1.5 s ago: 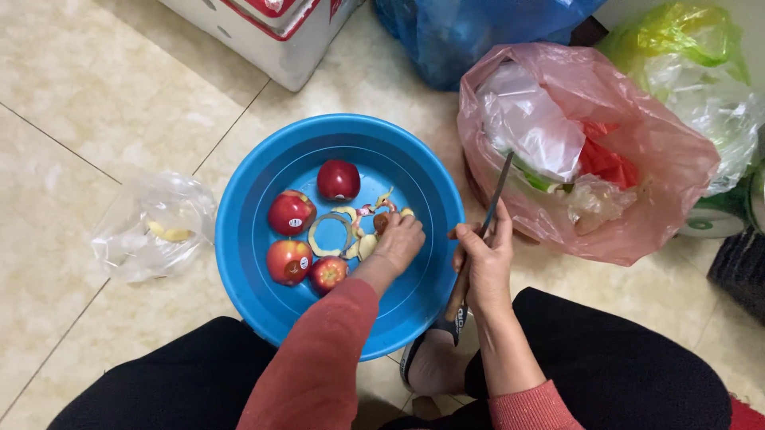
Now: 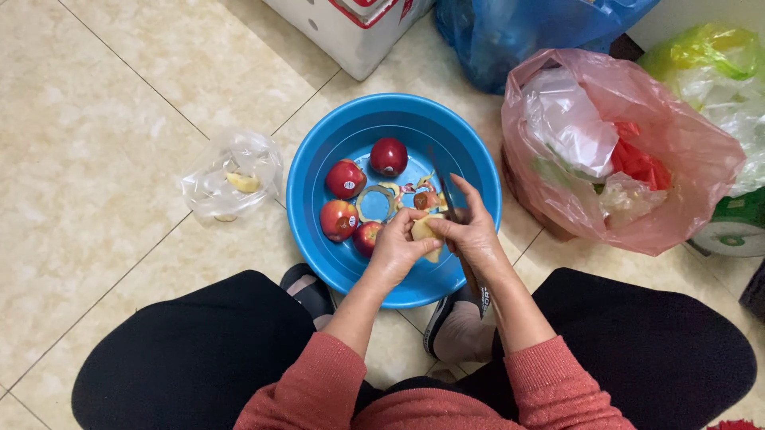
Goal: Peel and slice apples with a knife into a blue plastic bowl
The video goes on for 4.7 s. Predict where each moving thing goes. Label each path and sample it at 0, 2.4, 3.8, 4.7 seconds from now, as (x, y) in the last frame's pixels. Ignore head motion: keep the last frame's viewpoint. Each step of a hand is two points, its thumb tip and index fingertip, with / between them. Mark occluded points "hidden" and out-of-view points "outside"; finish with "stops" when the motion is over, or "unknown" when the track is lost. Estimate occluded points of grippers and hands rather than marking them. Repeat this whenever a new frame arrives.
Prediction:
knife with wooden handle: (460, 239) hidden (437, 265) (427, 253)
peeled apple wedge: (424, 228) (374, 195) (404, 219) (416, 215)
left hand: (438, 245)/(426, 216) (378, 225)/(368, 191) (389, 197)/(407, 196) (398, 196)/(421, 206)
right hand: (431, 218)/(456, 177) (430, 220)/(446, 185) (438, 288)/(437, 218) (424, 278)/(417, 231)

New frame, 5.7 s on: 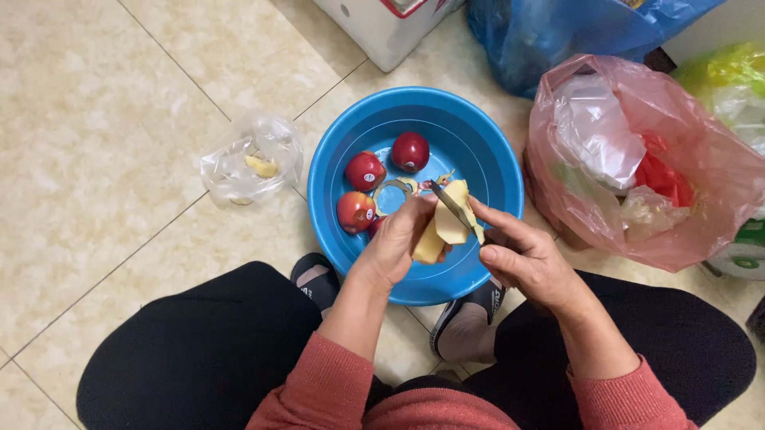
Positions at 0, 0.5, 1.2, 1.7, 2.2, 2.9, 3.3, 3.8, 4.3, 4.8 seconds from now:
knife with wooden handle: (476, 231) (467, 241) (468, 227) (463, 223) (487, 245) (497, 248) (477, 250) (449, 272) (444, 262) (454, 265)
peeled apple wedge: (451, 219) (441, 198) (439, 196) (436, 198) (372, 180) (264, 167) hidden hidden hidden hidden
peeled apple wedge: (428, 245) (425, 230) (420, 210) (418, 211) (349, 200) (349, 184) (349, 177) (390, 204) (411, 204) (417, 205)
left hand: (435, 194)/(451, 201) (454, 218)/(447, 191) (442, 206)/(441, 188) (440, 209)/(438, 193) (374, 195)/(362, 179) (277, 168)/(263, 166) (323, 167)/(324, 150) (378, 188)/(373, 174) (388, 186)/(391, 177) (396, 203)/(396, 171)
right hand: (482, 252)/(469, 203) (457, 260)/(467, 193) (458, 241)/(466, 184) (458, 233)/(465, 180) (487, 204)/(491, 185) (496, 215)/(495, 200) (473, 224)/(464, 200) (443, 279)/(436, 220) (438, 269)/(433, 211) (448, 280)/(441, 221)

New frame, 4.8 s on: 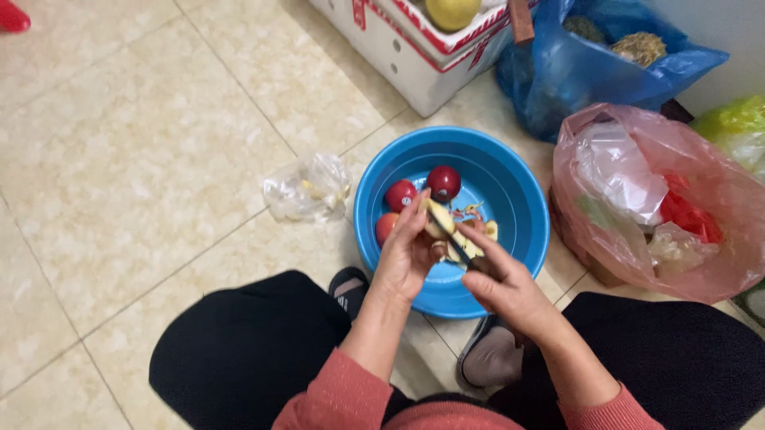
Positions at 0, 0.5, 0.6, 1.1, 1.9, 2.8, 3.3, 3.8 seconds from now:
knife with wooden handle: (471, 265) (471, 261) (466, 258) (465, 261) (463, 254) (467, 257) (465, 265) (488, 275)
peeled apple wedge: (440, 217) (440, 220) (440, 219) (435, 235) (435, 236) (441, 218) stops
left hand: (422, 214)/(423, 190) (428, 218)/(439, 195) (427, 217)/(439, 196) (425, 212)/(446, 196) (432, 215)/(446, 189) (445, 233)/(440, 208) stops
right hand: (465, 278)/(460, 228) (452, 277)/(454, 223) (449, 279)/(450, 227) (453, 282)/(448, 227) (452, 267)/(451, 221) (454, 263)/(465, 214) (454, 262)/(462, 214) (486, 238)/(480, 204)

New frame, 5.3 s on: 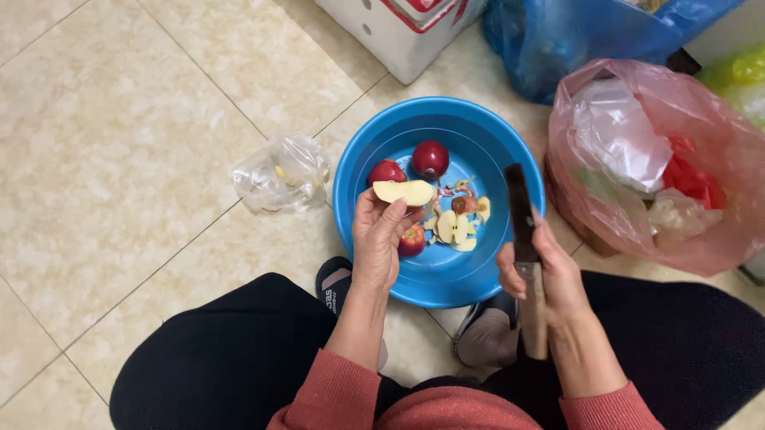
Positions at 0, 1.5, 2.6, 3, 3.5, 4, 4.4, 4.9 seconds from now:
knife with wooden handle: (526, 260) (482, 260) (509, 256) (524, 268) (529, 255) (521, 265) (497, 281) (496, 281)
large peeled apple piece: (453, 227) (453, 227) (453, 227) (453, 227) (459, 221) (472, 222) (470, 238) (462, 238)
left hand: (405, 198)/(389, 186) (270, 218)/(271, 226) (400, 164)/(392, 152) (444, 239)/(441, 209) (455, 239)/(450, 214) (438, 191)/(464, 206) (433, 198)/(458, 212) (431, 201)/(462, 214)
right hand: (534, 225)/(525, 198) (474, 228)/(461, 227) (509, 225)/(504, 212) (529, 237)/(526, 225) (535, 238)/(536, 217) (539, 246)/(518, 208) (506, 264)/(494, 221) (500, 267)/(492, 223)

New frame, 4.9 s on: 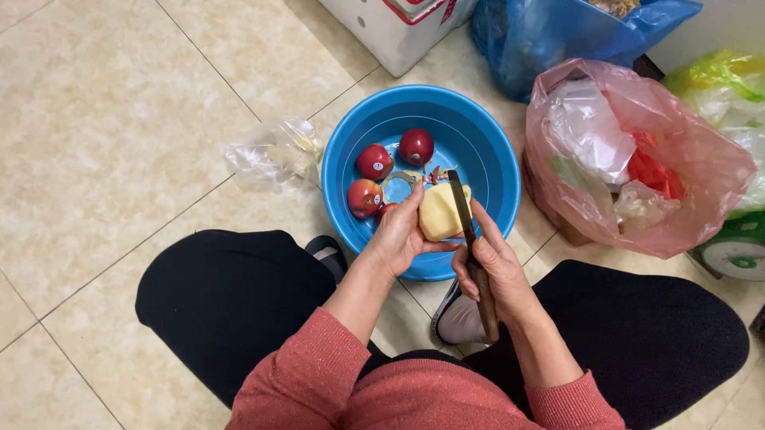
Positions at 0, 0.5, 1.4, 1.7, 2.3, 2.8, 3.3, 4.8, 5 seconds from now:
knife with wooden handle: (473, 254) (470, 255) (468, 255) (466, 255) (466, 251) (474, 252) (453, 251) (466, 256) (467, 247)
left hand: (415, 179)/(444, 195) (416, 182)/(439, 190) (446, 225)/(445, 193) (444, 225)/(444, 197) (441, 221)/(444, 197) (425, 193)/(441, 197) (396, 172)/(443, 184) (425, 206)/(426, 204) (409, 209)/(408, 211)
right hand: (478, 238)/(472, 201) (474, 243)/(472, 201) (467, 245)/(471, 202) (463, 245)/(476, 199) (469, 240)/(477, 197) (480, 236)/(478, 199) (450, 244)/(460, 199) (478, 225)/(464, 243) (478, 213)/(463, 238)

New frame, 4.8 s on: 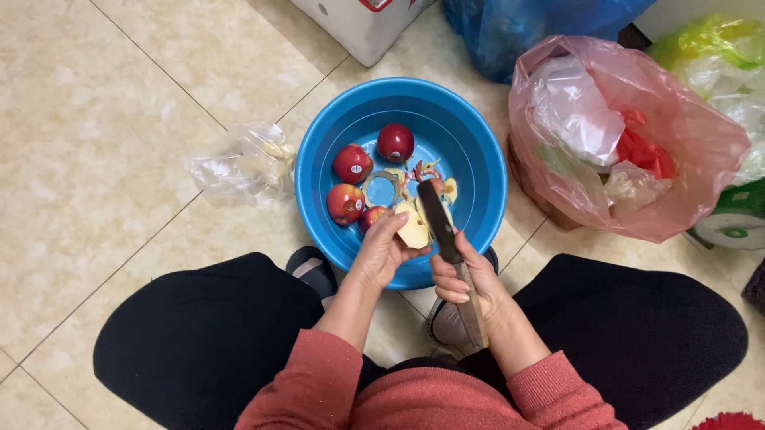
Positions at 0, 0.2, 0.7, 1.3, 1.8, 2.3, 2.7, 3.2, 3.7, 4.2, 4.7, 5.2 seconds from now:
knife with wooden handle: (454, 260) (455, 249) (444, 230) (417, 243) (423, 242) (423, 240) (429, 230) (434, 246) (439, 237) (440, 235) (497, 230) (493, 237)
large peeled apple piece: (435, 220) (429, 206) stops
peeled apple quarter: (411, 226) (410, 225) (380, 222) (397, 207) (402, 205) (404, 209) (407, 220) (408, 198) (415, 201) (415, 207) (299, 182) (225, 160)
left hand: (407, 211)/(409, 208) (392, 212)/(393, 213) (362, 204)/(378, 204) (382, 196)/(389, 192) (389, 189)/(396, 194) (393, 189)/(404, 196) (399, 195)/(410, 198) (411, 204)/(400, 171) (417, 210)/(412, 196) (422, 218)/(407, 201) (304, 188)/(283, 186) (227, 166)/(210, 165)
right hand: (464, 228)/(451, 247) (464, 213)/(450, 240) (447, 202)/(438, 219) (405, 263)/(405, 206) (407, 260)/(412, 204) (417, 253)/(414, 204) (424, 243)/(418, 201) (427, 260)/(439, 193) (425, 241)/(437, 189) (434, 227)/(438, 189) (501, 196)/(498, 181) (496, 202)/(482, 196)

